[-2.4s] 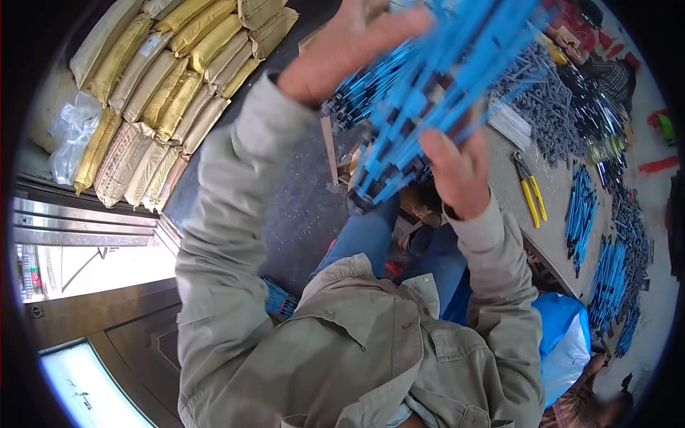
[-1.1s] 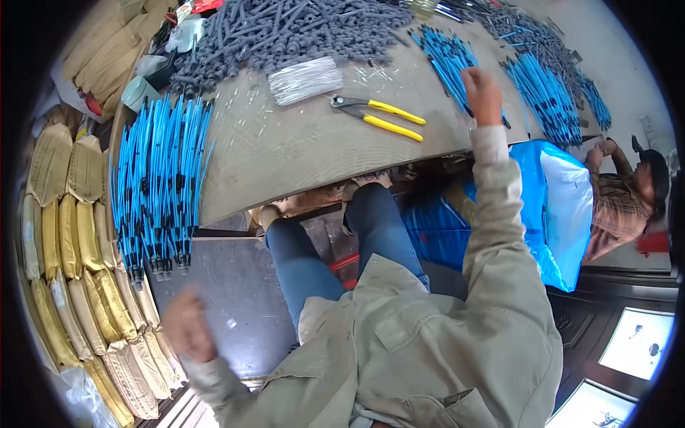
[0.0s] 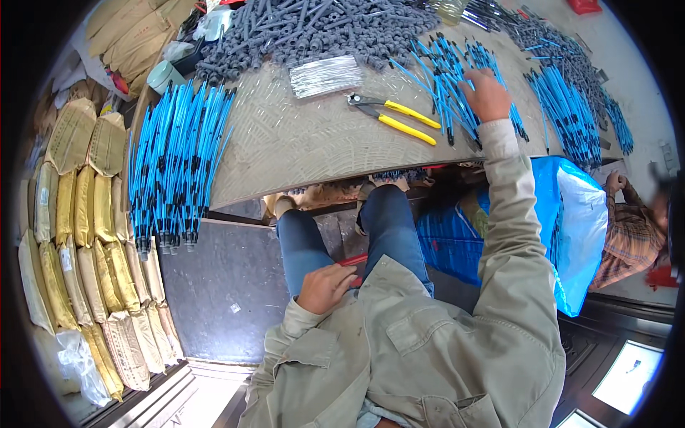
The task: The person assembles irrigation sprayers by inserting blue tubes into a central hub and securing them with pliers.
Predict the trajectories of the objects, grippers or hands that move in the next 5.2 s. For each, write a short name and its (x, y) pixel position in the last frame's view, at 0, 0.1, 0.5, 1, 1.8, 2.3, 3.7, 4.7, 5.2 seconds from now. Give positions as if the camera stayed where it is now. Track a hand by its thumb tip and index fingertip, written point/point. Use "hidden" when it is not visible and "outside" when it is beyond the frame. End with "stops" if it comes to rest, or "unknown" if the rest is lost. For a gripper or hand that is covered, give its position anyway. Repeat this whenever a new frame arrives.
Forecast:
bunch of blue tubes with black tips: hidden hidden hidden hidden (279, 205) (264, 226) (238, 253) (303, 260) (285, 244)
left hand: (353, 278)/(353, 271) (352, 280)/(352, 271) (348, 282)/(348, 273) (351, 282)/(351, 273) (259, 180)/(253, 167) (228, 193)/(238, 193) (232, 239)/(224, 231) (308, 253)/(322, 237) (290, 225)/(310, 224)
right hand: (460, 86)/(465, 80) (454, 87)/(459, 80) (458, 80)/(459, 69) (460, 86)/(466, 89) (322, 232)/(320, 229) (434, 115)/(439, 110) (330, 291)/(329, 285) (435, 92)/(446, 94) (475, 127)/(472, 119)

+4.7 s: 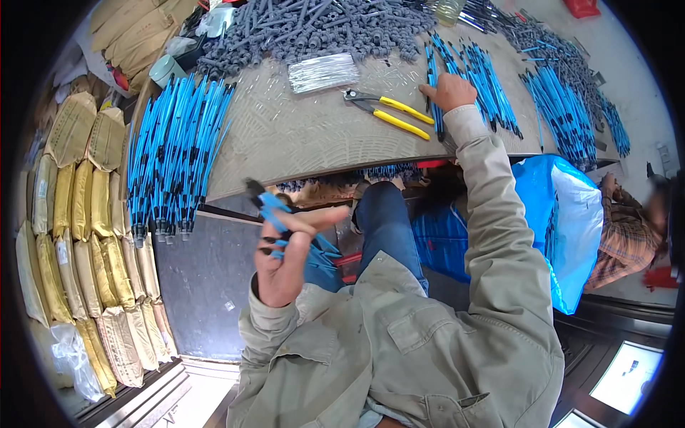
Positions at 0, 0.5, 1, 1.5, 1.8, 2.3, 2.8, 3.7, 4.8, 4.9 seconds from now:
bunch of blue tubes with black tips: (294, 233) (278, 224) (289, 192) (277, 174) (252, 199) (285, 204) (287, 214) (254, 218) (267, 204) (259, 203)
left hand: (300, 226)/(314, 212) (283, 205)/(304, 205) (288, 174)/(289, 160) (252, 145)/(253, 138) (214, 206)/(220, 191) (286, 184)/(297, 162) (261, 196)/(272, 178) (247, 197)/(265, 181) (270, 189)/(277, 177) (265, 190)/(266, 170)
right hand: (430, 85)/(440, 87) (468, 117)/(465, 109) (371, 219)/(356, 207) (446, 76)/(444, 71) (463, 70)/(470, 67) (452, 184)/(464, 176) (439, 68)/(453, 67) (395, 216)/(386, 218) (442, 112)/(444, 113) (383, 185)/(390, 181)

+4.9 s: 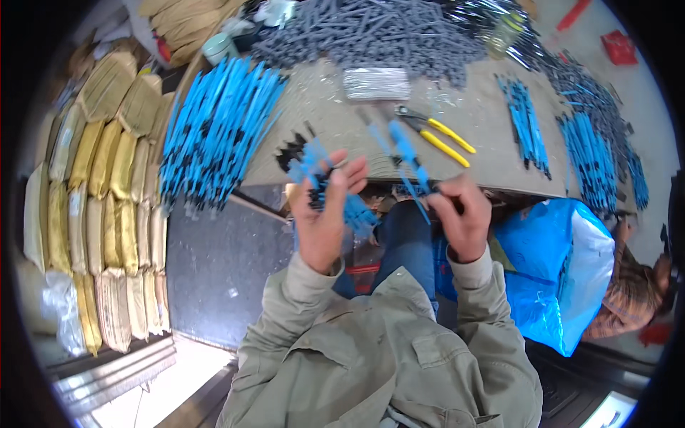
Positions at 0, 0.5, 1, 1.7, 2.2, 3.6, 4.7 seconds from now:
bunch of blue tubes with black tips: (326, 184) (364, 182) (396, 181) (318, 212) (317, 205) (392, 231) (408, 219)
left hand: (337, 173)/(338, 156) (365, 180)/(368, 172) (374, 197)/(377, 174) (316, 198)/(319, 183) (327, 194)/(319, 179) (406, 256)/(410, 237) (423, 268)/(432, 247)
right hand: (438, 194)/(445, 191) (400, 216)/(403, 212) (513, 102)/(523, 102) (388, 222)/(381, 204) (377, 235)/(369, 218) (388, 243)/(386, 231) (442, 191)/(393, 181)

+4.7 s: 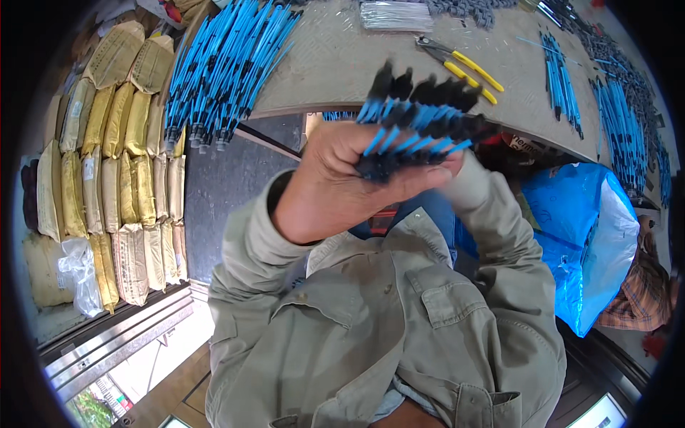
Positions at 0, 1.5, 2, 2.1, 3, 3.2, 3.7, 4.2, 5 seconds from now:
bunch of blue tubes with black tips: (415, 126) (374, 56) (385, 57) (390, 55) (400, 44) (401, 46) (397, 49) (412, 36) (383, 57)
thin metal wire: hidden hidden hidden hidden (449, 32) (447, 31) (438, 37) (426, 35) (404, 33)
left hand: (433, 179)/(444, 154) (390, 74)/(401, 63) (398, 66)/(409, 63) (403, 65)/(412, 60) (409, 59)/(419, 52) (411, 61)/(415, 57) (403, 63)/(416, 59) (400, 43)/(410, 47) (381, 60)/(403, 62)
right hand: (458, 102)/(400, 91) outside outside (440, 21)/(432, 10) (453, 45)/(438, 25) (447, 43)/(435, 24) (441, 45)/(431, 29) (462, 16)/outside (414, 41)/(415, 27)

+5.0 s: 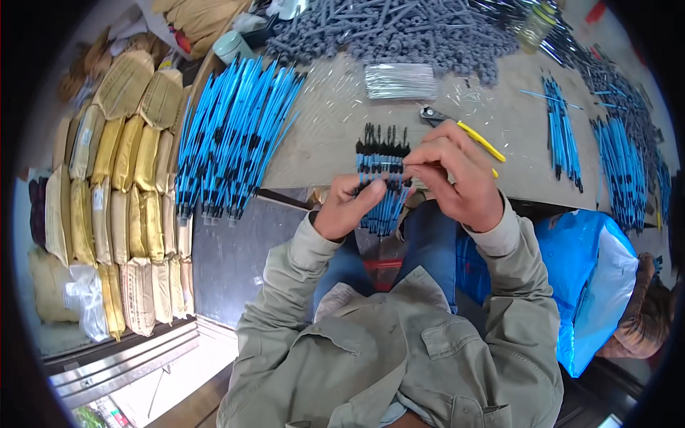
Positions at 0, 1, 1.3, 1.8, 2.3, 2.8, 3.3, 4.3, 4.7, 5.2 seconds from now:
thin metal wire: (402, 165) (401, 158) (401, 156) (398, 157) (393, 160) (404, 158) (404, 160) (379, 155) (379, 150) (381, 145)
thin metal wire: hidden hidden hidden hidden hidden hidden hidden hidden (407, 73) (418, 120)
left hand: (380, 185)/(401, 178) (378, 177)/(402, 168) (381, 176)/(403, 168) (381, 177)/(404, 168) (371, 172)/(404, 169) (368, 165)/(373, 195) (391, 180)/(405, 177) (398, 190)/(403, 178) (401, 184)/(405, 176) (406, 180)/(408, 168)
right hand: (413, 171)/(414, 160) (415, 165)/(419, 155) (418, 164)/(420, 153) (417, 162)/(415, 151) (411, 160)/(409, 149) (415, 164)/(408, 147) (415, 167)/(410, 148) (407, 70)/(409, 69) (418, 72)/(416, 69) (438, 129)/(428, 116)

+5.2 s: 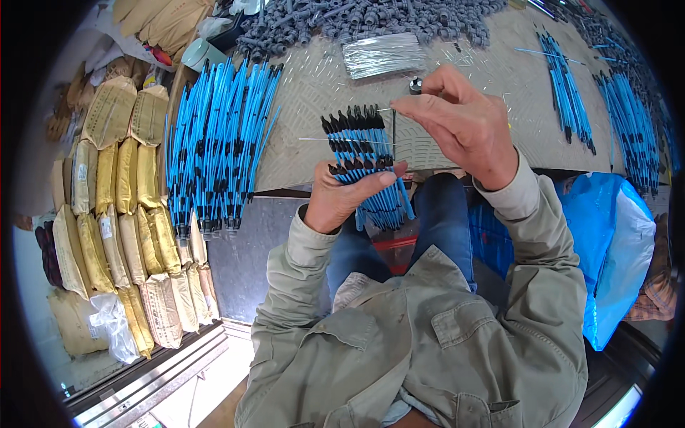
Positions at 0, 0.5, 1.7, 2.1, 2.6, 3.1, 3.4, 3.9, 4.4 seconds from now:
bunch of blue tubes with black tips: (365, 164) (360, 166) (361, 168) (364, 169) (365, 169) (358, 174) stops
thin metal wire: (359, 141) (353, 145) (355, 153) (362, 154) (360, 156) (355, 166) (353, 169) stops
thin metal wire: (394, 107) (392, 110) (377, 125) (372, 124) (366, 121) (355, 128) (344, 137) (345, 133) (335, 134)
left hand: (391, 177)/(394, 162) (388, 183)/(392, 169) (388, 191)/(392, 176) (391, 188)/(394, 173) (390, 191)/(395, 176) (382, 197)/(387, 177) (382, 202)/(388, 182) unknown
right hand: (421, 114)/(405, 102) (420, 118)/(402, 110) (384, 139)/(373, 128) (376, 136)/(369, 125) (375, 125)/(364, 117) (362, 134)/(351, 124) (355, 145)/(344, 137) (360, 137)/(345, 126) (346, 141)/(339, 129)

